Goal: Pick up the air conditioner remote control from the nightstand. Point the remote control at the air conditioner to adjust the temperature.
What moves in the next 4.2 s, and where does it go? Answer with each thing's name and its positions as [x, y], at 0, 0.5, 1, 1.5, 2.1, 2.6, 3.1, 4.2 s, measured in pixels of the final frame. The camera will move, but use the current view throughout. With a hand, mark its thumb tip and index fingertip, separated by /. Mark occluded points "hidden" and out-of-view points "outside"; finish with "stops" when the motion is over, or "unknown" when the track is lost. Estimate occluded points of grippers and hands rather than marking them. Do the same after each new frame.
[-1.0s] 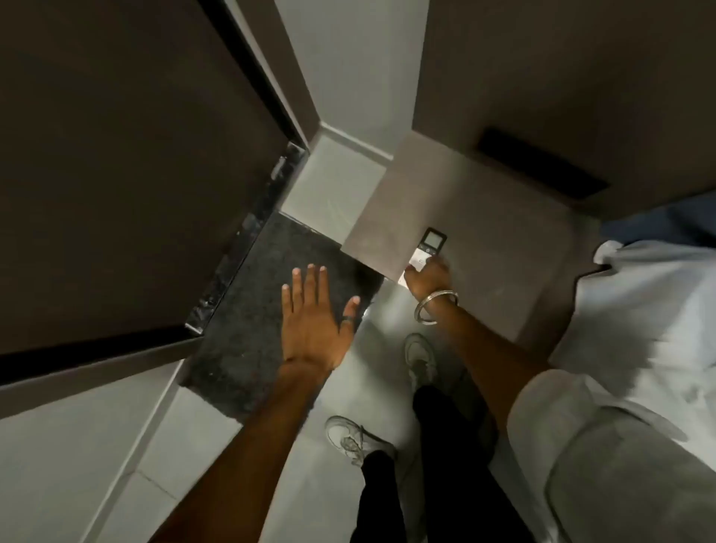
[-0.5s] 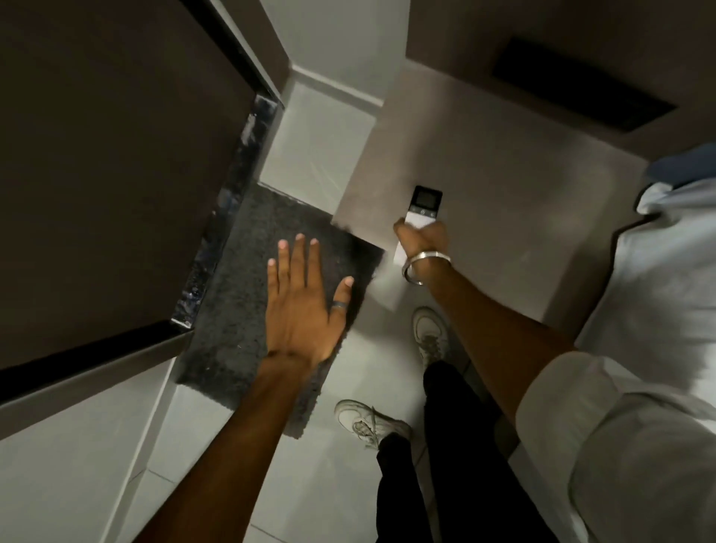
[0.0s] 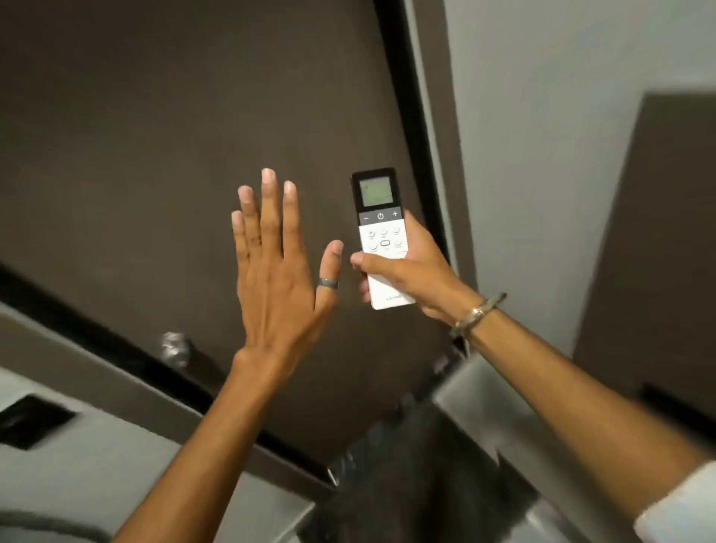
white and black air conditioner remote: [383, 238] outside hidden hidden hidden hidden hidden outside
right hand: [353, 265]/[369, 233] outside unknown

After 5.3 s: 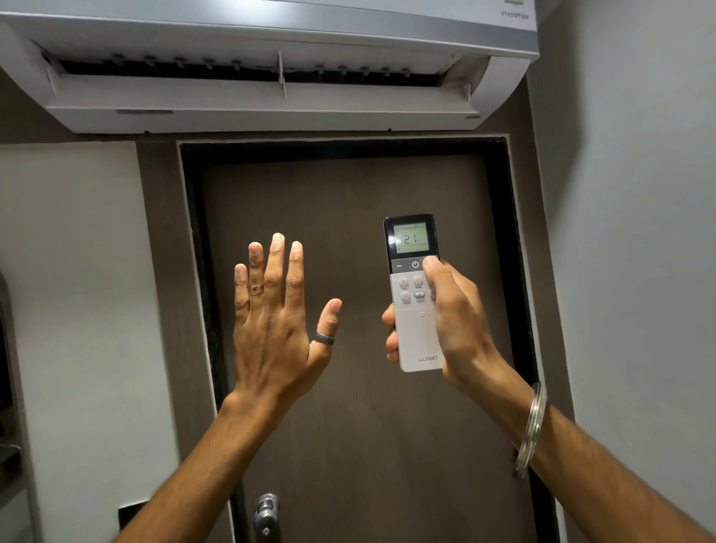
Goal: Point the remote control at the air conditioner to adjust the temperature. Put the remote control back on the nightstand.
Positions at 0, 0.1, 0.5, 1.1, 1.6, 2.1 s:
white and black air conditioner remote: [416, 293] [417, 292] [416, 293] [420, 333] outside outside
left hand: [332, 295]/[288, 241] [331, 295]/[287, 241] [332, 295]/[289, 242] [348, 327]/[308, 275] outside outside
right hand: [427, 257]/[400, 281] [428, 256]/[402, 281] [429, 255]/[403, 279] [386, 331]/[416, 312] outside outside

